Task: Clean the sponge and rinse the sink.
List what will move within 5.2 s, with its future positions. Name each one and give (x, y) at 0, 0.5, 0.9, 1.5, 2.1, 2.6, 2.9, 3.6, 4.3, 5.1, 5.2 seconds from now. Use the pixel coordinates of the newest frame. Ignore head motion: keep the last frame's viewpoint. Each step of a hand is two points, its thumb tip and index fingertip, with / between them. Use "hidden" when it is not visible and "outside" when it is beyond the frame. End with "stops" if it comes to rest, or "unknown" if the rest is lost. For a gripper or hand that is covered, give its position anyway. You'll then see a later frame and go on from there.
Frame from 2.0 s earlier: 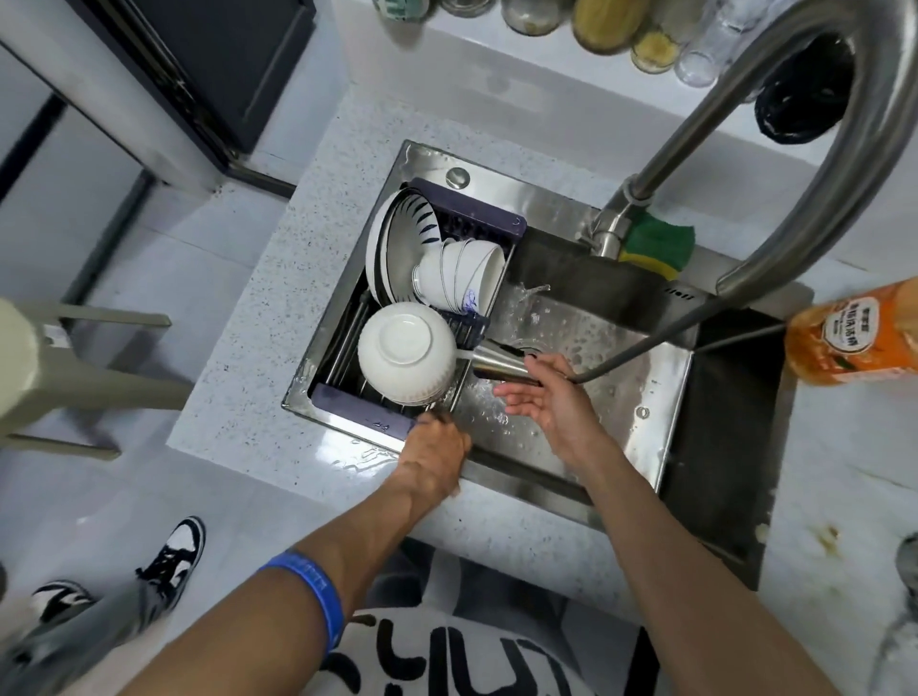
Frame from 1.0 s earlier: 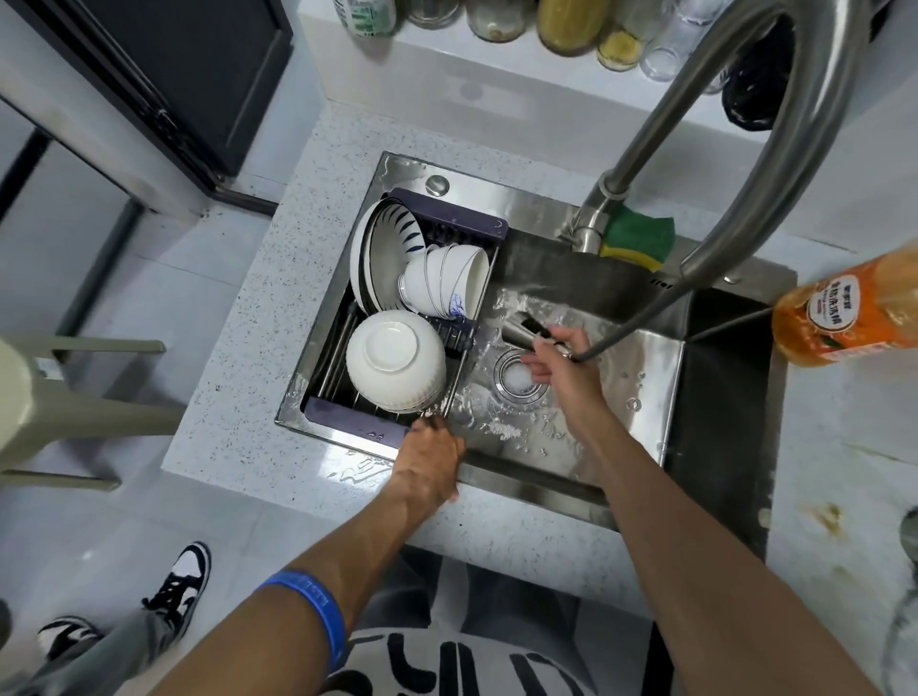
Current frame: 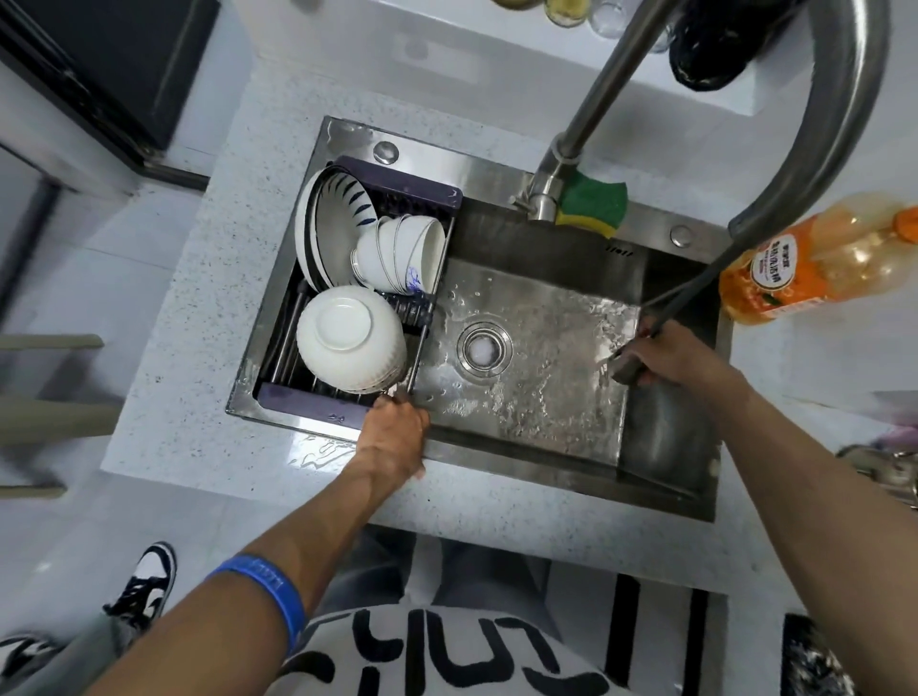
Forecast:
steel pull-out faucet spray head: (630, 363) (581, 363) (545, 370) (524, 359) (531, 395) (471, 326) (480, 327) (495, 311) (648, 306) (617, 376) (574, 364)
right hand: (628, 349)/(629, 355) (586, 354)/(592, 352) (562, 356)/(567, 356) (540, 348)/(546, 354) (538, 370)/(543, 379) (490, 324)/(485, 328) (495, 325)/(495, 328) (508, 313)/(513, 318) (644, 309)/(649, 305) (608, 350)/(610, 359) (583, 347)/(587, 351)

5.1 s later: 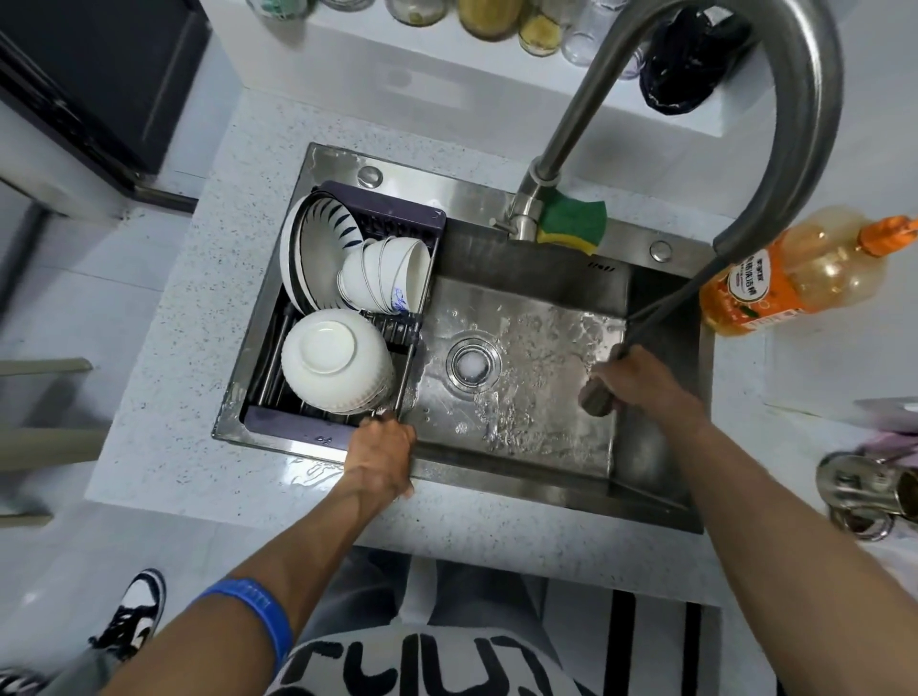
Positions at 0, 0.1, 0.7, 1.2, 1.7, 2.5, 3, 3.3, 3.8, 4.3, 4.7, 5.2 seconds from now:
steel pull-out faucet spray head: (601, 390) (559, 380) (543, 382) (534, 388) (496, 394) (453, 376) (450, 320) (442, 318) (517, 315) (594, 322) (622, 324) (659, 353)
right hand: (592, 365)/(594, 374) (567, 362)/(571, 367) (554, 366)/(561, 371) (535, 367)/(543, 372) (500, 373)/(505, 379) (463, 365)/(467, 370) (467, 324)/(470, 328) (459, 320)/(463, 323) (526, 317)/(534, 317) (590, 323)/(601, 319) (624, 326)/(635, 321) (653, 335)/(665, 346)

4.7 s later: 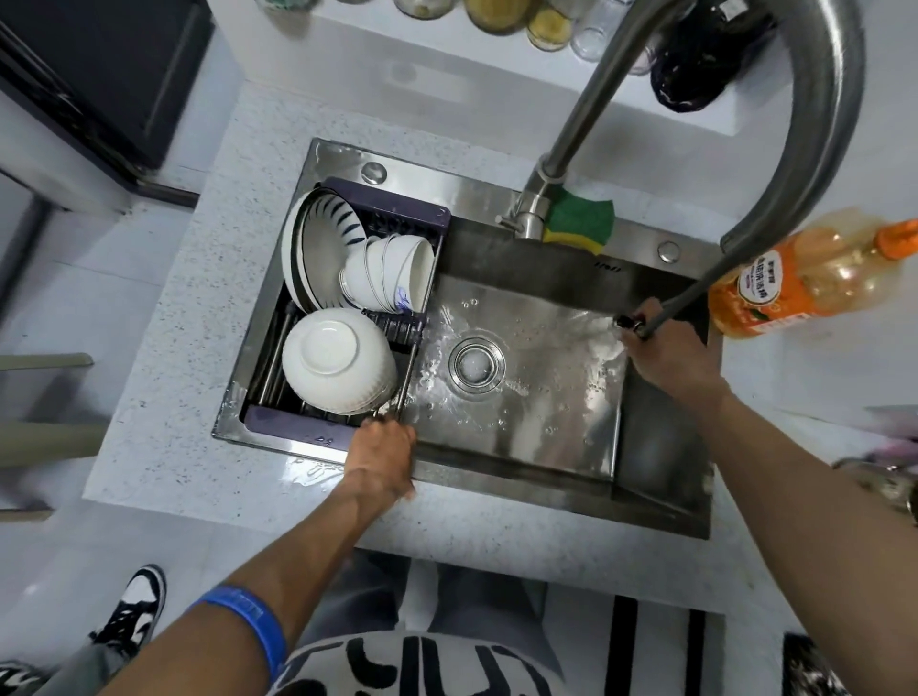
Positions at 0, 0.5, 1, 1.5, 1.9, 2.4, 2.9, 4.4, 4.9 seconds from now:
steel pull-out faucet spray head: (630, 326) (666, 355) (665, 410) (574, 388) (546, 379) (521, 364) (565, 283) (549, 298) (549, 298)
left hand: (409, 483)/(398, 440) (407, 480)/(394, 448) (404, 479)/(395, 446) (407, 486)/(393, 442) (405, 486)/(393, 444) (414, 481)/(394, 445) (419, 487)/(401, 450) (546, 323)/(543, 299) (473, 308)/(513, 320)
right hand: (632, 327)/(642, 322) (661, 337)/(673, 348) (648, 385)/(656, 392) (576, 370)/(583, 375) (551, 372)/(543, 360) (521, 345)/(528, 344) (564, 244)/(575, 266) (524, 303)/(520, 299) (538, 327)/(508, 312)

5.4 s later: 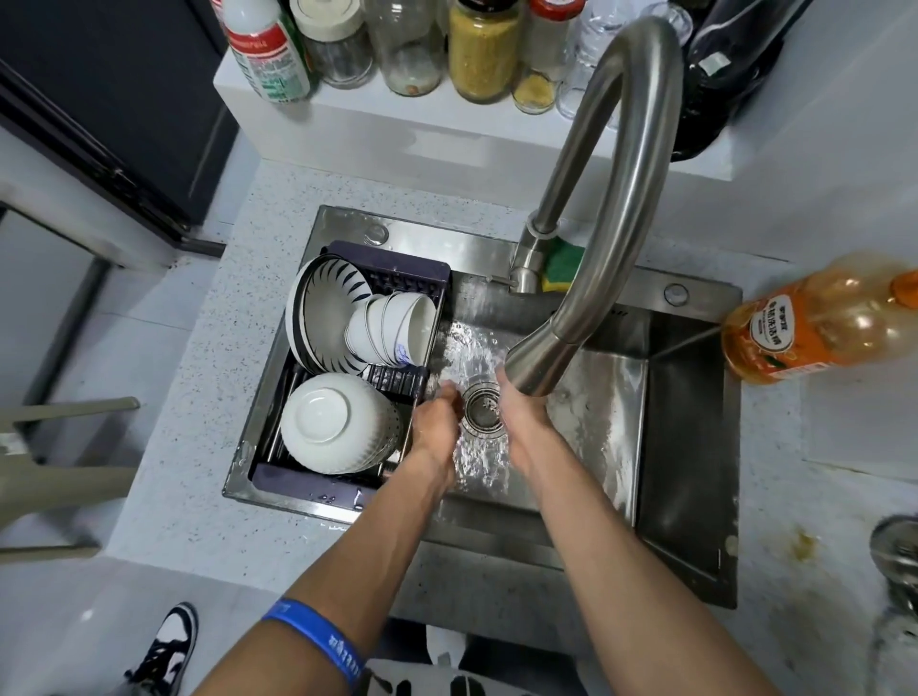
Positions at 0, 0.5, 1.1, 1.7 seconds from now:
left hand: (458, 383)/(478, 396) (546, 374)/(538, 367) (463, 392)/(472, 402) (493, 370)/(515, 401)
right hand: (493, 375)/(494, 377) (552, 376)/(541, 369) (518, 389)/(500, 392) (490, 372)/(480, 383)

